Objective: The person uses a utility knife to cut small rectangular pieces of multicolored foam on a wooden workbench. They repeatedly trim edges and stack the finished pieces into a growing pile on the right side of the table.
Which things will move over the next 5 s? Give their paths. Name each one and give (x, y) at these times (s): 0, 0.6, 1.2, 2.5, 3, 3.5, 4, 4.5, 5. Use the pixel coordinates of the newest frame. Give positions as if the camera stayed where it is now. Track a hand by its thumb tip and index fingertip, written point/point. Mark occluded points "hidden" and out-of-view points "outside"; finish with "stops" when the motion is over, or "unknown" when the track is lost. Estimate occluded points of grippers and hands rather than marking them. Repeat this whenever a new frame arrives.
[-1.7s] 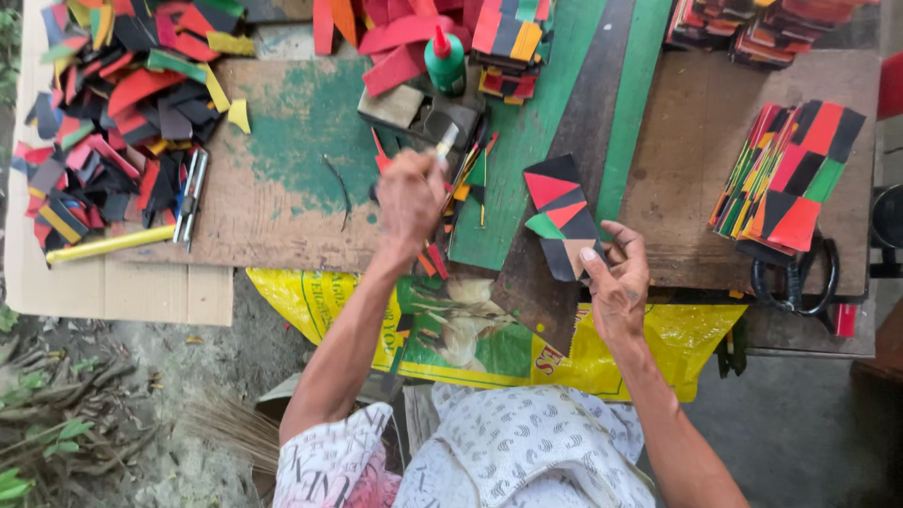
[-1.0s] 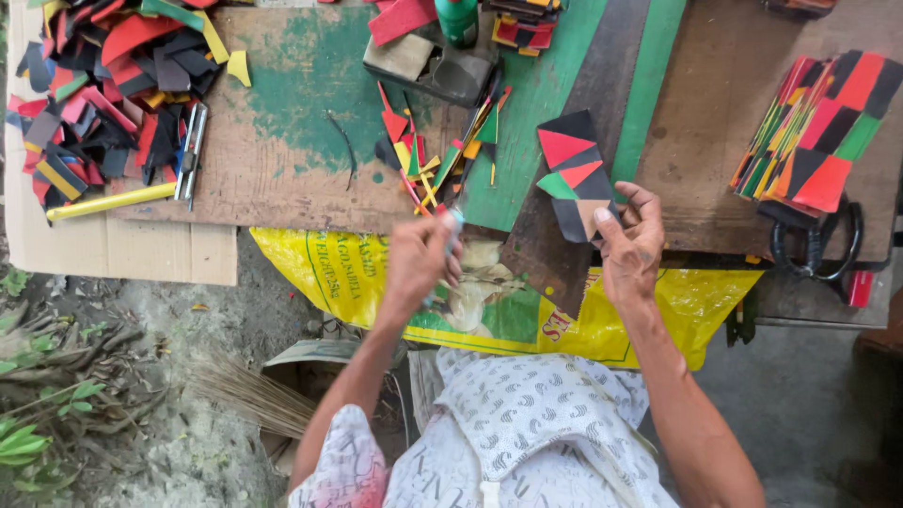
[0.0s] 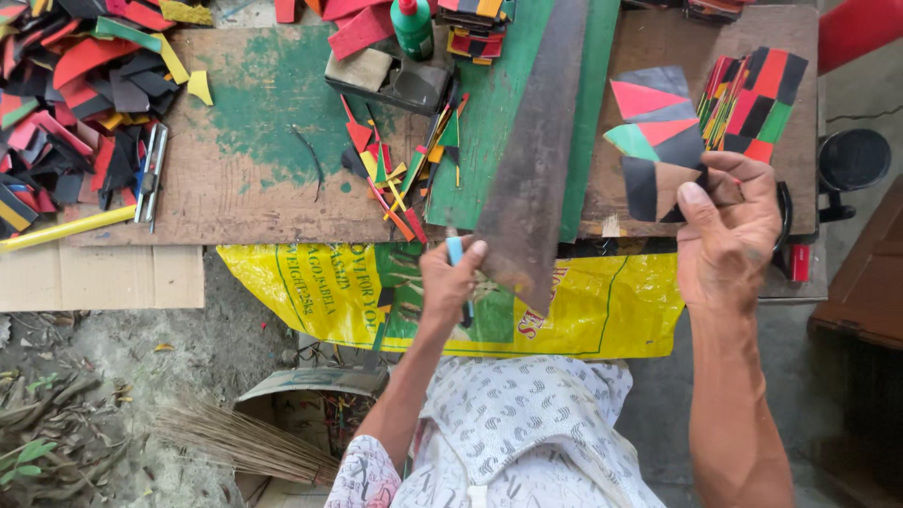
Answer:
light blue utility knife: (456, 254) (393, 236) (383, 221) (385, 222) (456, 270) (465, 269) (466, 259) stops
dark tapered saw blade: (538, 148) (458, 118) (449, 114) (457, 111) (533, 169) stops
black foam piece with red and tan triangles: (659, 143) (530, 161) (519, 151) (501, 124) stops
left hand: (479, 244)/(479, 243) (401, 229)/(418, 216) (390, 213)/(407, 207) (393, 217)/(414, 210) (479, 260)/(484, 255) (484, 254)/(487, 255) (487, 245)/(491, 256) stops
right hand: (685, 190)/(717, 161) (561, 222)/(576, 187) (520, 231)/(535, 169) (548, 155)/(567, 117) (574, 131)/(583, 104) (520, 135)/(532, 95) stops

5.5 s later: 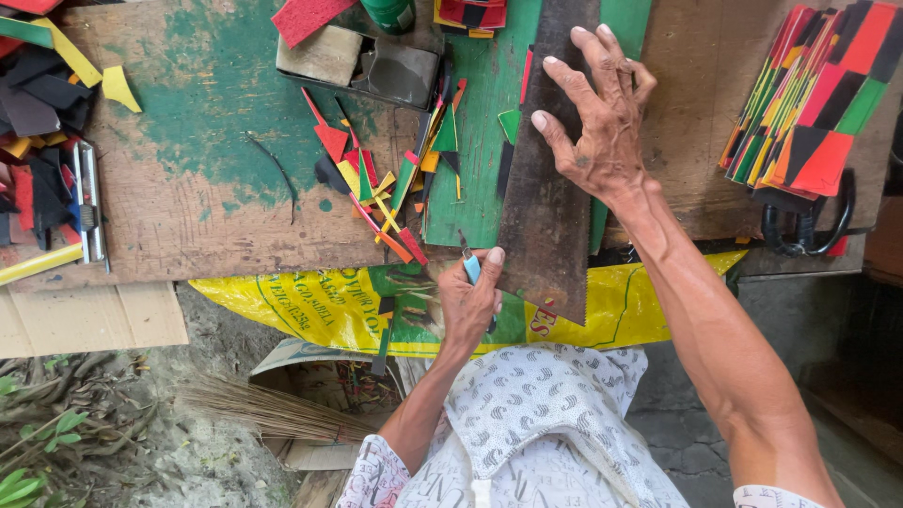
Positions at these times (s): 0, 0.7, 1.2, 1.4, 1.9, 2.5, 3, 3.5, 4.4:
light blue utility knife: (471, 268) (475, 266) (474, 264) (473, 260) (461, 161) (514, 72) (518, 74) (517, 82) (503, 153)
dark tapered saw blade: (547, 158) (547, 156) (545, 155) (547, 142) (543, 136) stops
left hand: (498, 253)/(504, 260) (498, 249)/(500, 275) (496, 246)/(498, 269) (496, 241)/(500, 263) (468, 174)/(462, 142) (519, 70)/(521, 69) (519, 77)/(513, 91) (516, 101)/(512, 98) (505, 177)/(502, 172)
right hand: (534, 119)/(550, 66) (533, 119)/(549, 69) (526, 134)/(546, 65) (518, 177)/(548, 61) (517, 190)/(543, 52) (516, 186)/(538, 58) (515, 180)/(537, 59) (534, 179)/(532, 61) (524, 187)/(537, 63)

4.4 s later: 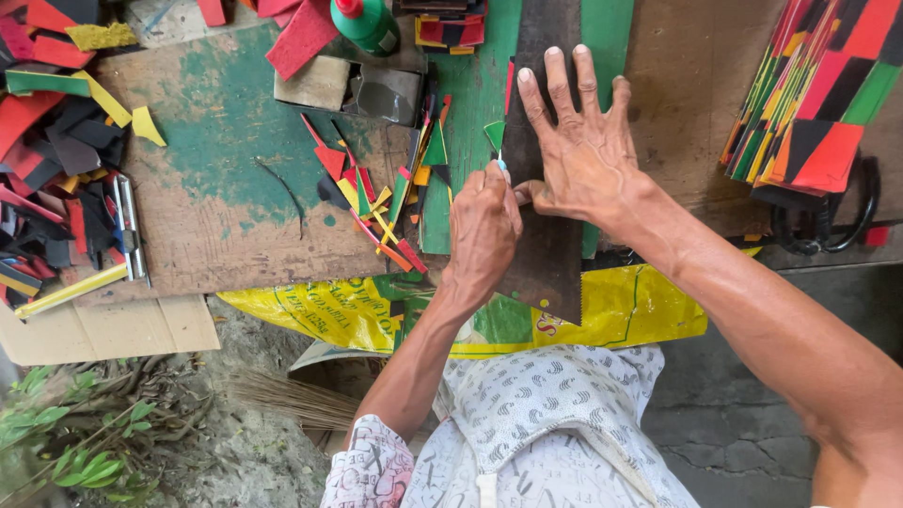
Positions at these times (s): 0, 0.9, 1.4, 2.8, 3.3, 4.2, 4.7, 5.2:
light blue utility knife: (501, 167) (489, 249) (504, 95) (502, 149) (500, 167) (498, 223) (443, 215) (505, 89)
left hand: (504, 190)/(501, 185) (491, 275)/(489, 258) (508, 96)/(506, 101) (505, 170)/(503, 168) (502, 187)/(499, 183) (501, 246)/(494, 227) (446, 230)/(444, 220) (506, 94)/(504, 99)

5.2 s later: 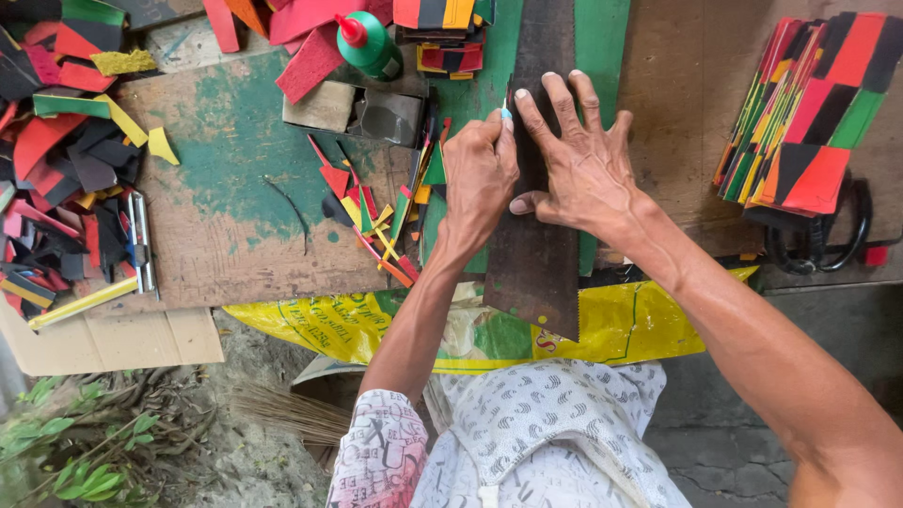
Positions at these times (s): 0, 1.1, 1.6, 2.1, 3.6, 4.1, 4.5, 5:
light blue utility knife: (505, 116) (504, 147) (501, 192) (500, 193) (476, 142) (502, 115) (504, 112) (505, 122)
left hand: (507, 120)/(505, 125) (505, 162)/(502, 160) (501, 213)/(500, 209) (502, 214)/(499, 212) (482, 150)/(476, 131) (505, 117)/(511, 131) (505, 114)/(509, 128) (509, 126)/(508, 140)
right hand: (521, 214)/(523, 97) (537, 205)/(519, 103) (522, 211)/(525, 98) stops

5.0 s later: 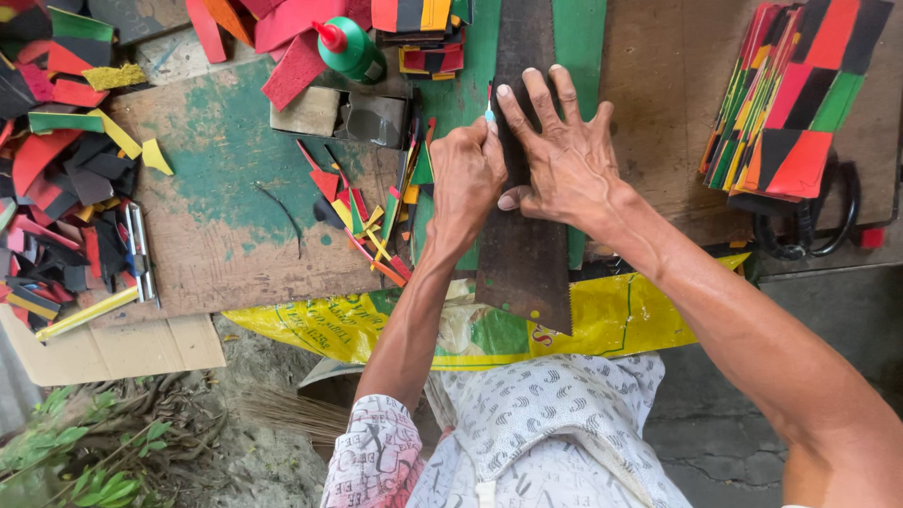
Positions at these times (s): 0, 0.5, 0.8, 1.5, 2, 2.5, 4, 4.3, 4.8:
light blue utility knife: (490, 117) (487, 144) (486, 182) (480, 102) (470, 178) (482, 169) (481, 248) (463, 254) (447, 163)
left hand: (494, 121)/(494, 135) (489, 154)/(490, 166) (489, 195)/(489, 206) (493, 94)/(498, 100) (482, 182)/(478, 166) (486, 175)/(492, 165) (485, 253)/(485, 252) (473, 262)/(472, 250) (460, 159)/(452, 167)
right hand: (510, 208)/(504, 91) (518, 203)/(504, 90) (510, 206)/(504, 89) (508, 209)/(507, 89) (504, 204)/(496, 106) (513, 210)/(502, 140) (513, 212)/(502, 155) stops

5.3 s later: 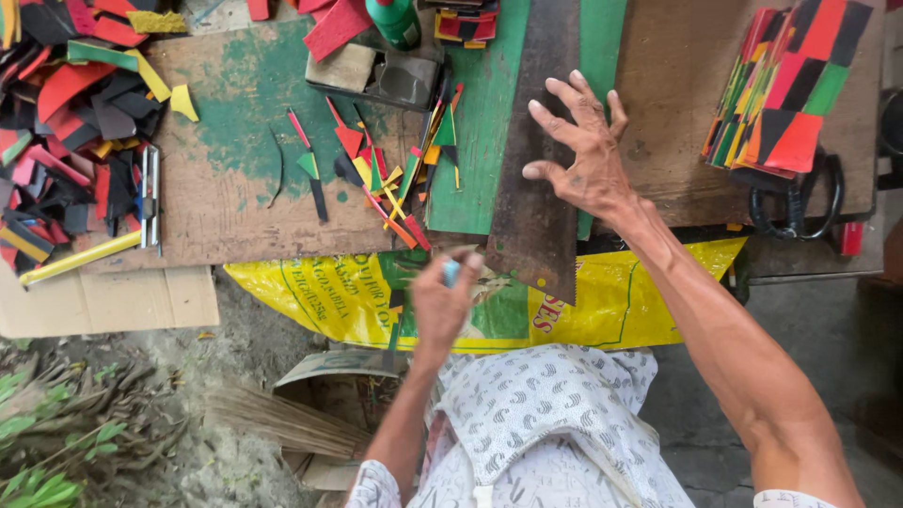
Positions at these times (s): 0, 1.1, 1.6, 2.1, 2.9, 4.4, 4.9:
light blue utility knife: (450, 272) (413, 251) (432, 248) (448, 246) (448, 247) (396, 239) (391, 241)
dark tapered saw blade: (539, 151) (510, 114) (524, 120) (545, 126) (539, 124) (466, 112) (459, 130)
black foam piece with red and tan triangles: hidden (844, 97) (850, 52) (814, 62) stops
red, navy, green and yellow patchwork foam piece: outside outside outside outside outside (545, 130) (523, 123)
left hand: (475, 258)/(470, 253) (436, 235)/(440, 231) (458, 234)/(458, 232) (478, 232)/(478, 236) (477, 233)/(481, 240) (412, 227)/(431, 218) (408, 224)/(425, 217)
right hand: (526, 171)/(533, 111) (858, 28)/outside (763, 88)/outside (561, 19)/outside outside (557, 226)/(566, 151) (530, 203)/(543, 143)

